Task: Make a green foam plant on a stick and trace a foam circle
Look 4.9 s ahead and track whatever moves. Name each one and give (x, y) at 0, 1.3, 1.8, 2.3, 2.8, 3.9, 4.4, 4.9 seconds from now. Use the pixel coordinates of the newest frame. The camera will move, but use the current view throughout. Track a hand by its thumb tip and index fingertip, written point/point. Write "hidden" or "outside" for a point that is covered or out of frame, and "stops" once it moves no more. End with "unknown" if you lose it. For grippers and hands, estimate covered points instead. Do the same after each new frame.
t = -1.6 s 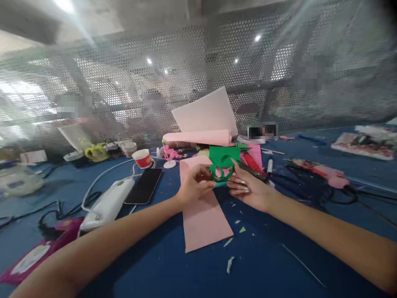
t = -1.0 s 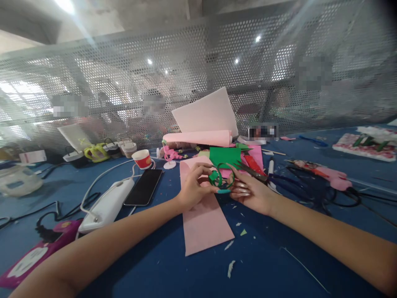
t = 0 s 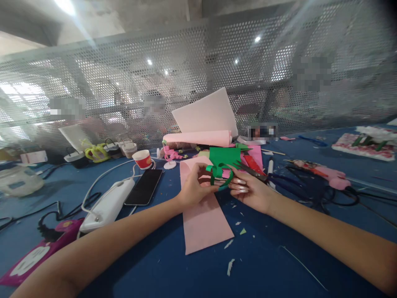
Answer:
left hand: (221, 188)/(209, 171) (222, 190)/(221, 169) (221, 190)/(218, 173) (223, 191)/(221, 170) (223, 191)/(222, 178) (221, 189)/(220, 166) (224, 190)/(219, 174) (222, 194)/(211, 162)
right hand: (230, 169)/(236, 173) (227, 173)/(237, 177) (227, 173)/(236, 181) (229, 175)/(231, 180) (228, 175)/(238, 185) (227, 177)/(233, 186) (229, 172)/(235, 179) (232, 171)/(238, 181)

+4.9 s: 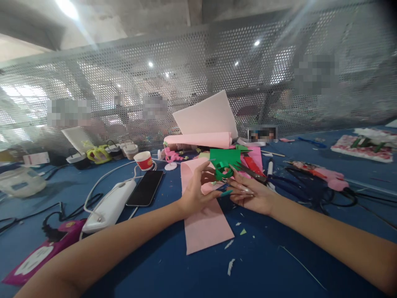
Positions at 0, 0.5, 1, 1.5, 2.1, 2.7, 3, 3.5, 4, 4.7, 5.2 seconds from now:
curled green foam strip: (223, 173) (218, 182) (213, 176) (215, 179) (217, 178) (221, 179) (222, 176) (222, 185) (227, 180) (212, 186) (212, 185)
left hand: (223, 194)/(211, 163) (223, 195)/(218, 163) (217, 185)/(210, 160) (219, 190)/(216, 164) (220, 188)/(219, 169) (215, 179)/(214, 163) (213, 175)/(213, 162) (214, 183)/(221, 172) (211, 174)/(214, 169) (203, 166)/(205, 167) (209, 171)/(209, 162)
right hand: (232, 172)/(238, 181) (224, 183)/(222, 187) (231, 171)/(234, 173) (223, 179)/(223, 173) (227, 175)/(224, 174) (230, 171)/(228, 173) (231, 170)/(229, 173) (225, 176)/(223, 175) (239, 163)/(238, 165) (220, 194)/(218, 193) (238, 160)/(237, 165)

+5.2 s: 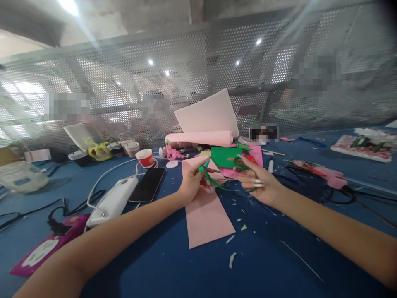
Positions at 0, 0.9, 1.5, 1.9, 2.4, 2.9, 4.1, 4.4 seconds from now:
curled green foam strip: (214, 182) (218, 175) (220, 180) (221, 178) (225, 184) stops
left hand: (211, 168)/(211, 159) (217, 182)/(222, 175) (222, 186)/(223, 169) (220, 183)/(216, 168) (226, 196)/(217, 158) (225, 189)/(224, 175) (223, 186)/(221, 187) (222, 185)/(219, 191)
right hand: (240, 157)/(238, 162) (224, 176)/(223, 180) (229, 171)/(229, 176) (227, 172)/(229, 170) (227, 173)/(228, 172) (229, 175)/(232, 177) (227, 186)/(233, 185) (224, 179)/(229, 182)

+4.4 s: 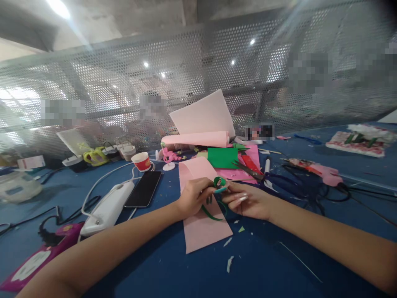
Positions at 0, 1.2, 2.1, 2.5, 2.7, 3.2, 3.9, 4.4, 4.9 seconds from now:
curled green foam strip: (219, 186) (220, 190) (222, 190) (225, 194) (217, 191) (212, 176) (217, 185) (222, 183) (223, 174)
left hand: (217, 188)/(215, 193) (221, 192)/(210, 197) (225, 200)/(216, 207) (233, 203)/(229, 213) (228, 186)/(226, 205) (219, 172)/(219, 186) (215, 166)/(222, 176) (217, 187)/(226, 175) (214, 180)/(214, 180)
right hand: (220, 181)/(225, 184) (228, 176)/(225, 178) (226, 173)/(225, 170) (223, 181)/(220, 182) (225, 182)/(218, 186) (221, 198)/(215, 195) (214, 204)/(215, 204) (227, 180)/(223, 183) (228, 173)/(223, 167)

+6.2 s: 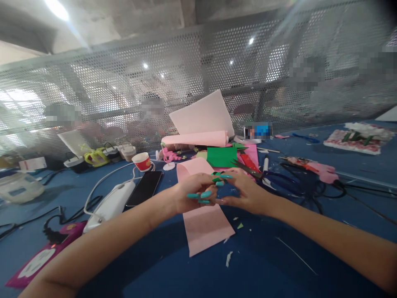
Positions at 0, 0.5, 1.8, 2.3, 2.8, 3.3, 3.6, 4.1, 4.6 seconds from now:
curled green foam strip: (218, 176) (218, 191) (221, 180) (216, 177) (214, 176) (217, 176) (212, 177) (212, 181) (211, 181)
left hand: (222, 181)/(212, 190) (213, 162)/(212, 181) (218, 197)/(226, 195) (223, 186)/(224, 187) (222, 186)/(221, 188) (216, 177)/(219, 183) (215, 181)/(216, 169) (214, 181)/(219, 169) (215, 181)/(214, 169)
right hand: (219, 198)/(208, 186) (212, 195)/(213, 203) (229, 166)/(215, 170) (232, 163)/(210, 168) (232, 163)/(211, 170) (234, 164)/(214, 167) (233, 164)/(218, 170) (233, 164)/(213, 170) (230, 167)/(218, 171)

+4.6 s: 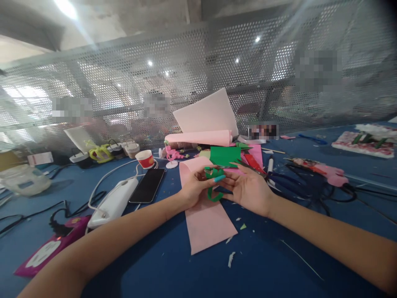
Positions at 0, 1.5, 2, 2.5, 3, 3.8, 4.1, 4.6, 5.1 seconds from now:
curled green foam strip: (215, 180) (224, 179) (221, 178) (217, 175) (219, 177) (218, 176) (218, 174) (220, 175) (222, 175)
left hand: (219, 180)/(218, 168) (224, 191)/(225, 168) (224, 187)/(223, 167) (222, 185)/(219, 164) (225, 185)/(222, 172) (218, 178)/(215, 169) (218, 179)/(216, 170) (219, 176)/(218, 171) (215, 173)/(206, 156)
right hand: (234, 167)/(222, 171) (233, 176)/(228, 174) (229, 181)/(224, 174) (231, 177)/(229, 174) (232, 178)/(224, 171) (227, 177)/(223, 182) (226, 175)/(227, 180) (223, 177)/(225, 186) (227, 176)/(230, 187)

